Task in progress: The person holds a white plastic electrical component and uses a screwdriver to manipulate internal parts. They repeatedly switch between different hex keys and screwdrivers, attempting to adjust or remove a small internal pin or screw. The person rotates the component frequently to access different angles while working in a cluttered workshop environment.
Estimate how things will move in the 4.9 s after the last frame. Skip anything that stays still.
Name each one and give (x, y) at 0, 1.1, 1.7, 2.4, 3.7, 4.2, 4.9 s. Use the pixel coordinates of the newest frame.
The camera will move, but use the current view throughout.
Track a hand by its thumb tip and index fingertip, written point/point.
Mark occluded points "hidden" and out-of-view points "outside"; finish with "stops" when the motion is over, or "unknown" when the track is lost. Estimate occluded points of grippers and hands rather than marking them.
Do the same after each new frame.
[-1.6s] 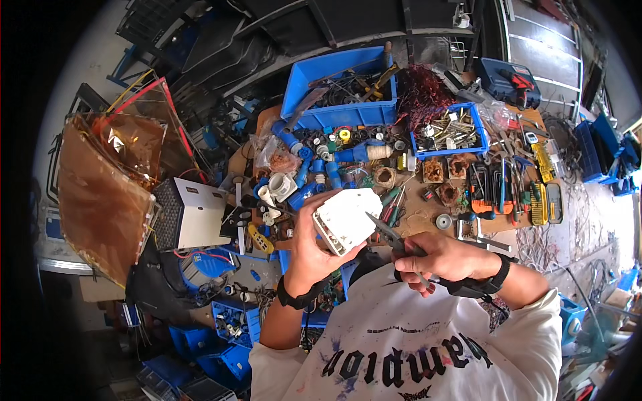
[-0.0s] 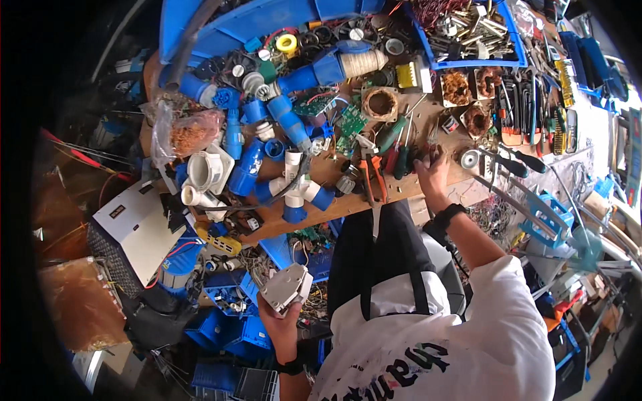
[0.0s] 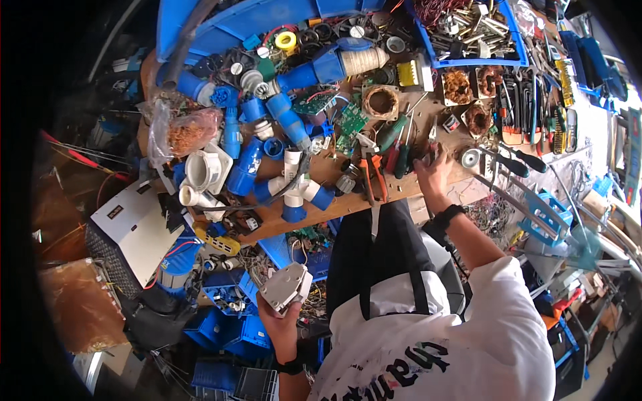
white plastic electrical socket housing: (286, 288) (290, 277) (301, 275) (299, 269) (389, 357) (532, 372) outside
screwdriver with dark green handle: (403, 153) (408, 154) (408, 153) (406, 153) (531, 353) (594, 362) (568, 377)
left hand: (299, 303)/(272, 282) (307, 294)/(276, 270) (318, 293)/(285, 266) (315, 287)/(285, 263) (419, 369)/(353, 343) (536, 356)/(510, 400) outside/(559, 361)
right hand: (417, 161)/(436, 146) (395, 172)/(403, 162) (400, 170)/(419, 151) (390, 170)/(412, 153) (532, 364)/(533, 352) (590, 381)/(596, 363) (569, 389)/(569, 380)

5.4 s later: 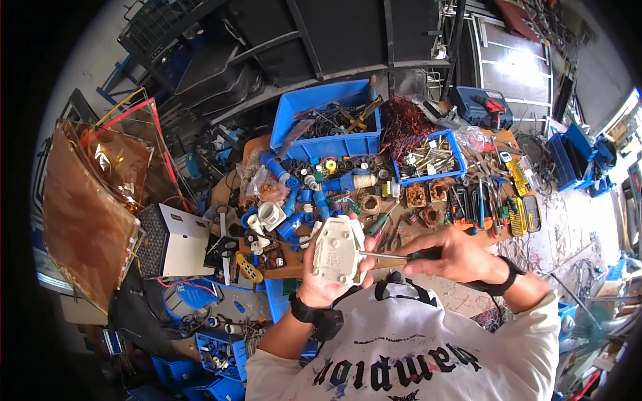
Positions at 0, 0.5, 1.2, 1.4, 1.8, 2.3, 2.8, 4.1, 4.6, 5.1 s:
white plastic electrical socket housing: (337, 251) (331, 237) (337, 235) (338, 239) (339, 243) (345, 245) (352, 243) (347, 223) (341, 230) (340, 226)
screwdriver with dark green handle: (408, 257) (403, 247) (407, 236) (407, 238) (405, 231) (420, 222) (431, 217) (416, 201) (426, 215) (418, 216)
left hand: (316, 223)/(350, 212) (309, 218)/(345, 200) (316, 220)/(348, 199) (318, 228)/(349, 205) (321, 235)/(354, 211) (323, 234)/(360, 214) (311, 226)/(364, 212) (316, 212)/(357, 196) (314, 213)/(358, 190) (309, 213)/(351, 186)
right hand: (406, 275)/(398, 257) (401, 262)/(394, 249) (406, 246)/(397, 240) (402, 247)/(396, 242) (410, 245)/(401, 216) (437, 233)/(425, 194) (436, 233)/(426, 202) (419, 214)/(415, 196) (444, 227)/(432, 205) (429, 234)/(424, 211)

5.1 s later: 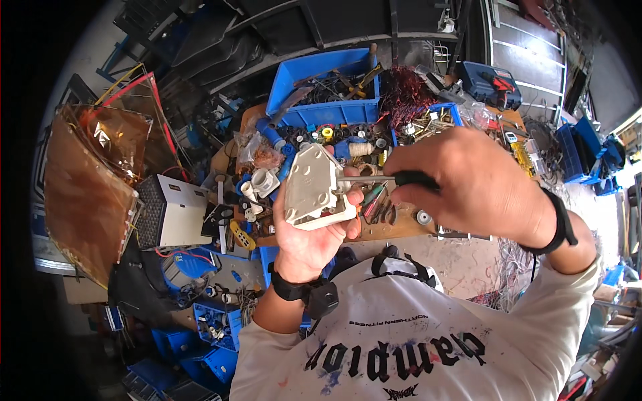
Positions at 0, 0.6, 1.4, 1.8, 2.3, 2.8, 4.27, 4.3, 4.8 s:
white plastic electrical socket housing: (315, 187) (323, 188) (327, 186) (331, 188) (309, 193) (273, 247) (275, 179) (278, 178) (291, 183)
needle-nose pliers with gray and red handles: (389, 210) (389, 210) (389, 210) (389, 210) (389, 210) (389, 210) (373, 193) (376, 191) (382, 207)
screwdriver with dark green handle: (395, 178) (398, 167) (393, 149) (395, 152) (369, 149) (309, 216) (324, 149) (326, 147) (345, 147)
left hand: (282, 173)/(327, 145) (287, 178)/(331, 148) (309, 172)/(341, 156) (313, 174)/(349, 158) (286, 184)/(319, 163) (259, 239)/(279, 225) (259, 172)/(284, 156) (260, 170)/(286, 154) (267, 178)/(296, 156)
right hand: (408, 199)/(403, 174) (399, 184)/(394, 168) (405, 162)/(401, 116) (419, 171)/(407, 120) (426, 202)/(426, 191) (392, 232)/(401, 225) (375, 216)/(372, 181) (377, 216)/(375, 177) (396, 240)/(372, 210)

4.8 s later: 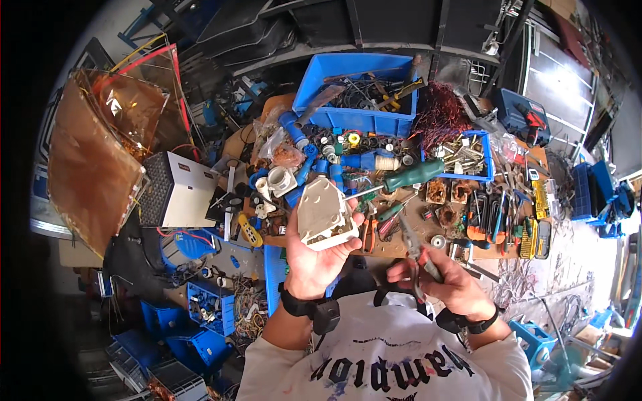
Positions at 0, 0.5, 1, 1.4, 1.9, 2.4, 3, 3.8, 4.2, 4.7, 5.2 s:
white plastic electrical socket housing: (325, 214) (286, 202) (274, 195) (286, 190) (291, 192) (291, 197) (292, 200) (292, 194) (290, 184) (278, 179) (266, 186)
needle-nose pliers with gray and red handles: (417, 256) (359, 256) (335, 257) (341, 255) (344, 255) (352, 248) (357, 241) (370, 228) (390, 201) (378, 197) (359, 219)
screwdriver with dark green handle: (389, 184) (354, 189) (342, 183) (355, 188) (355, 195) (357, 207) (365, 214) (370, 201) (365, 188) (361, 176) (356, 182)
left hand: (299, 205)/(334, 183) (258, 185)/(295, 169) (249, 179)/(289, 163) (261, 171)/(302, 160) (264, 169)/(303, 166) (266, 172)/(305, 171) (267, 177)/(313, 173) (268, 171)/(311, 165) (269, 157)/(306, 161) (255, 158)/(303, 150) (250, 166)/(293, 151)
right hand: (422, 286)/(404, 255) (366, 296)/(349, 252) (339, 295)/(319, 263) (345, 295)/(331, 251) (332, 279)/(332, 273) (350, 281)/(349, 260) (383, 273)/(363, 238) (394, 260)/(373, 243) (406, 249)/(392, 211) (391, 234)/(374, 207) (377, 269)/(369, 242)

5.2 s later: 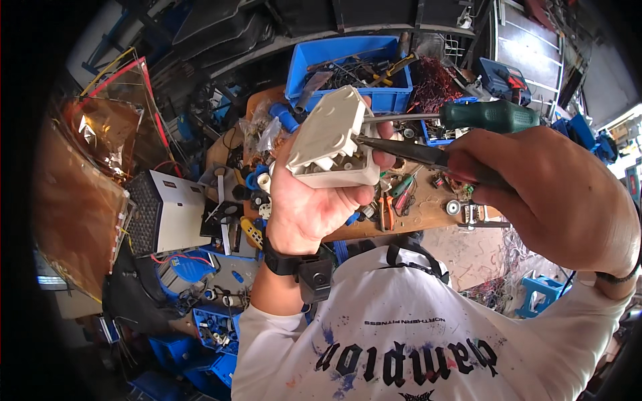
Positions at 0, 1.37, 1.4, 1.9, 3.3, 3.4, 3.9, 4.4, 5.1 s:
white plastic electrical socket housing: (333, 138) (317, 157) (318, 157) (327, 165) (339, 169) (339, 159) (328, 155) (327, 163) (316, 189)
needle-nose pliers with gray and red handles: (441, 160) (424, 203) (426, 203) (451, 216) (454, 223) (455, 213) (477, 213) (443, 208) (421, 218)
screwdriver with dark green handle: (446, 116) (419, 146) (418, 147) (413, 170) (429, 174) (428, 166) (410, 125) (413, 138) (370, 167)
left hand: (310, 116)/(367, 94) (272, 132)/(330, 95) (273, 131)/(331, 96) (284, 130)/(342, 102) (303, 139)/(357, 112) (306, 134)/(359, 111) (301, 136)/(351, 120) (303, 152)/(348, 134) (286, 176)/(316, 160)
right hand: (495, 191)/(480, 167) (463, 245)/(447, 233) (462, 245)/(447, 234) (473, 242)/(471, 256) (465, 253)/(477, 267) (467, 251)/(472, 260) (500, 253)/(481, 237) (441, 219)/(438, 215) (418, 220)/(417, 218)

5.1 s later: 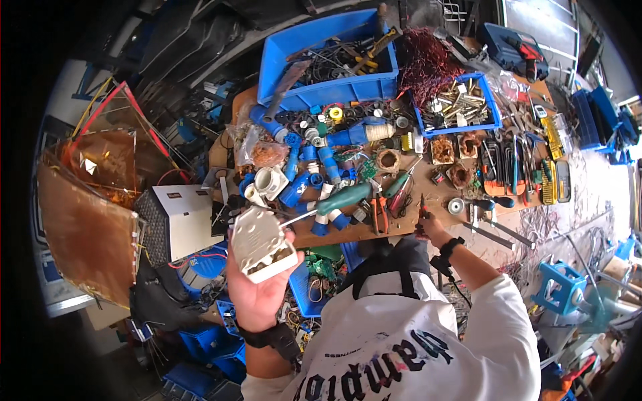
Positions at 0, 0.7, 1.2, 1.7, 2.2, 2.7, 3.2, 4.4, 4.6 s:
white plastic electrical socket housing: (262, 244) (289, 230) (298, 242) (290, 245) (242, 265) (248, 297) (254, 313) (240, 298) (242, 296)
screwdriver with dark green handle: (323, 207) (349, 197) (369, 236) (358, 253) (406, 255) (390, 287) (373, 316) (334, 340) (330, 342)
left hand: (230, 236)/(259, 211) (253, 220)/(284, 194) (253, 225)/(290, 200) (246, 223)/(283, 203) (198, 245)/(235, 213) (191, 274)/(230, 232) (198, 287)/(245, 249) (214, 291)/(227, 249) (222, 290)/(229, 251)
right hand: (419, 217)/(419, 214) (413, 200)/(420, 165) (366, 253)/(378, 223) (354, 271)/(368, 258) (400, 270)/(405, 262) (390, 315)/(402, 287) (374, 339)/(382, 311) (357, 356)/(334, 337) (351, 357)/(331, 338)

